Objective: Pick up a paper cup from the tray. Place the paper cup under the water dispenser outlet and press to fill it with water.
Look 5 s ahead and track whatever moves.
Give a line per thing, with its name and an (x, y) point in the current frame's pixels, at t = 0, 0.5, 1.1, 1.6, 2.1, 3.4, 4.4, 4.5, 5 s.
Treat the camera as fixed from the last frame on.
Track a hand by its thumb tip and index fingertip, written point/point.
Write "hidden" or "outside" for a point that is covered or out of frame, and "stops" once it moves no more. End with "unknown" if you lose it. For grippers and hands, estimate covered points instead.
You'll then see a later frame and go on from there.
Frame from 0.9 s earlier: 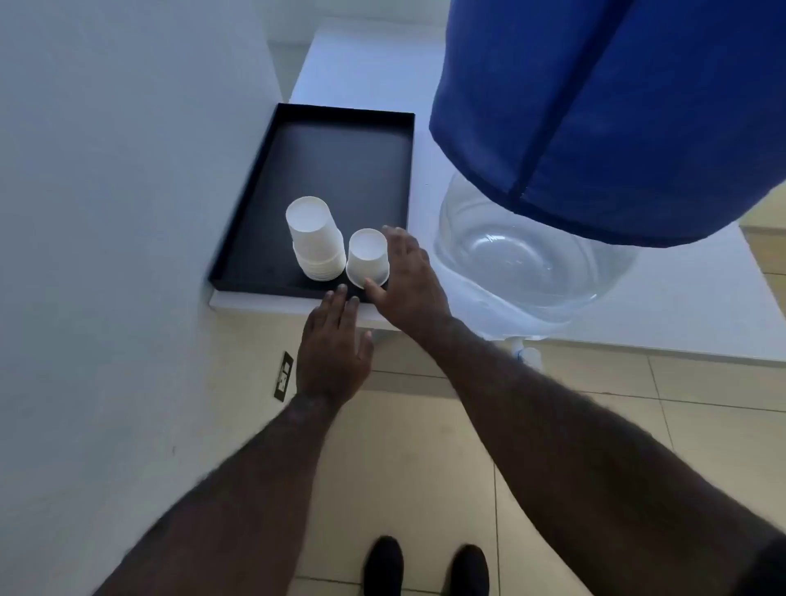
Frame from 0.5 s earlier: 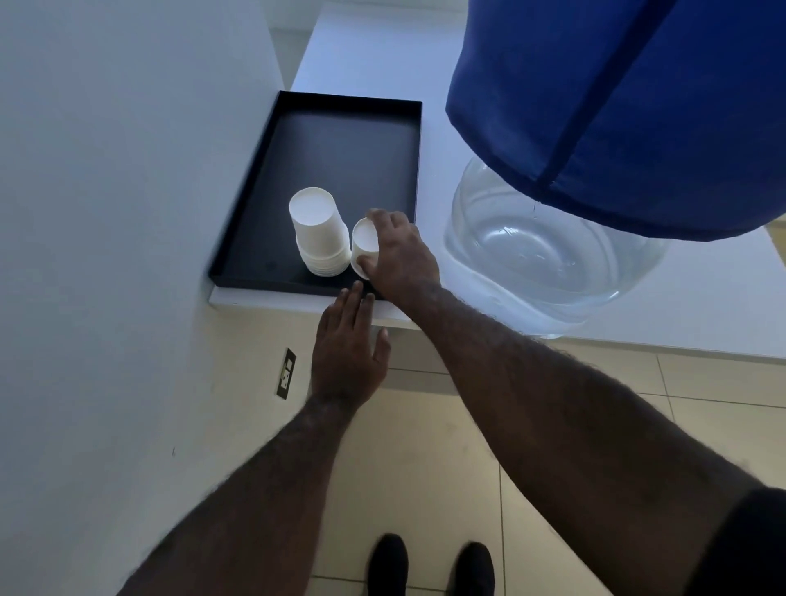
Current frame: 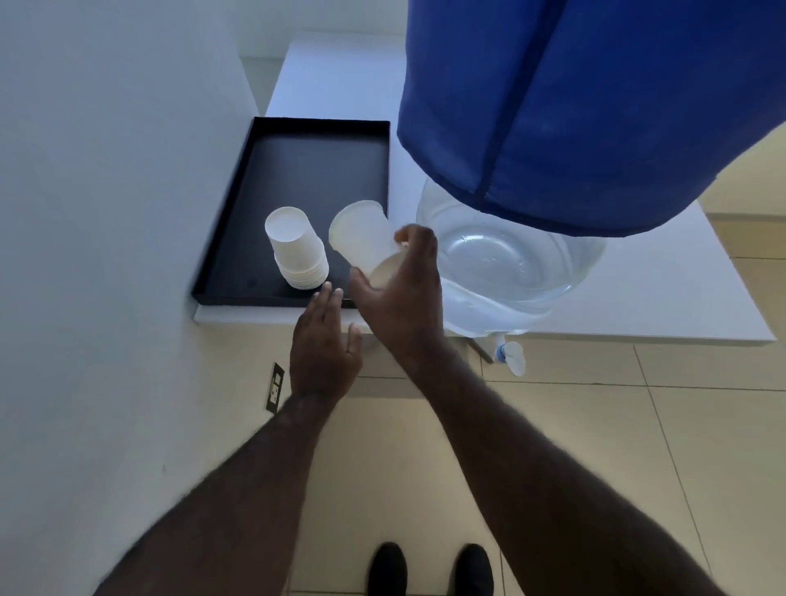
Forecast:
white paper cup: (367, 241) (463, 388) (502, 392) (503, 374) stops
left hand: (354, 329)/(336, 294) (387, 323)/(385, 290) (526, 390)/(510, 336) (522, 377)/(512, 347) (523, 369)/(512, 345) (524, 342)/(514, 331) stops
right hand: (349, 271)/(397, 235) (446, 426)/(478, 374) (477, 409)/(517, 382) (474, 383)/(510, 361) (478, 377)/(514, 353) (471, 377)/(506, 353) stops

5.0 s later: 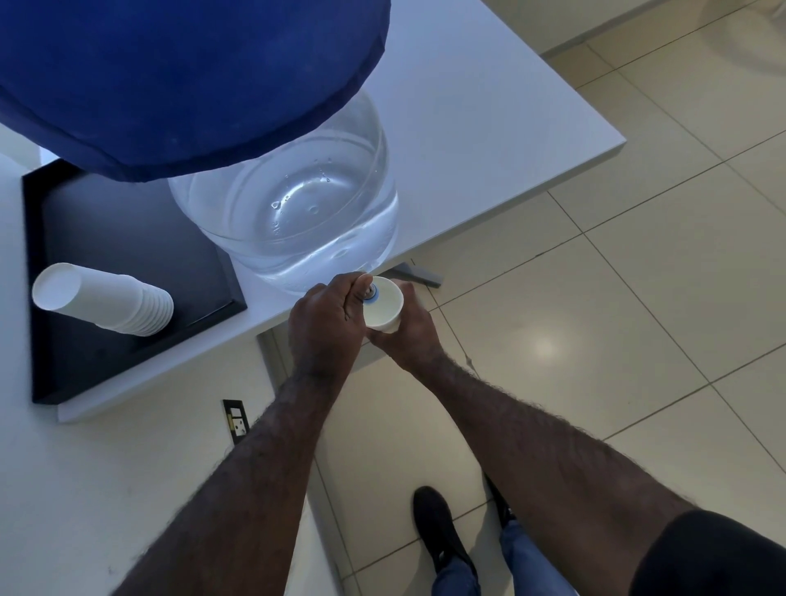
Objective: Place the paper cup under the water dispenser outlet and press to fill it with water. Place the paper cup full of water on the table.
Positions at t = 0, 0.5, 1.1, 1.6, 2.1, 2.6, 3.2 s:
white paper cup: (383, 305) (384, 304) (385, 308) (401, 329) (455, 265) (448, 172) (433, 185)
left hand: (363, 277)/(356, 269) (364, 278)/(355, 270) (375, 318)/(367, 294) (381, 320)/(370, 295) (380, 312)/(374, 294) (383, 320)/(375, 297) (382, 321)/(374, 298)
right hand: (357, 327)/(381, 284) (357, 327)/(382, 286) (359, 330)/(385, 290) (381, 352)/(408, 312) (426, 296)/(464, 248) (421, 204)/(467, 160) (412, 219)/(450, 176)

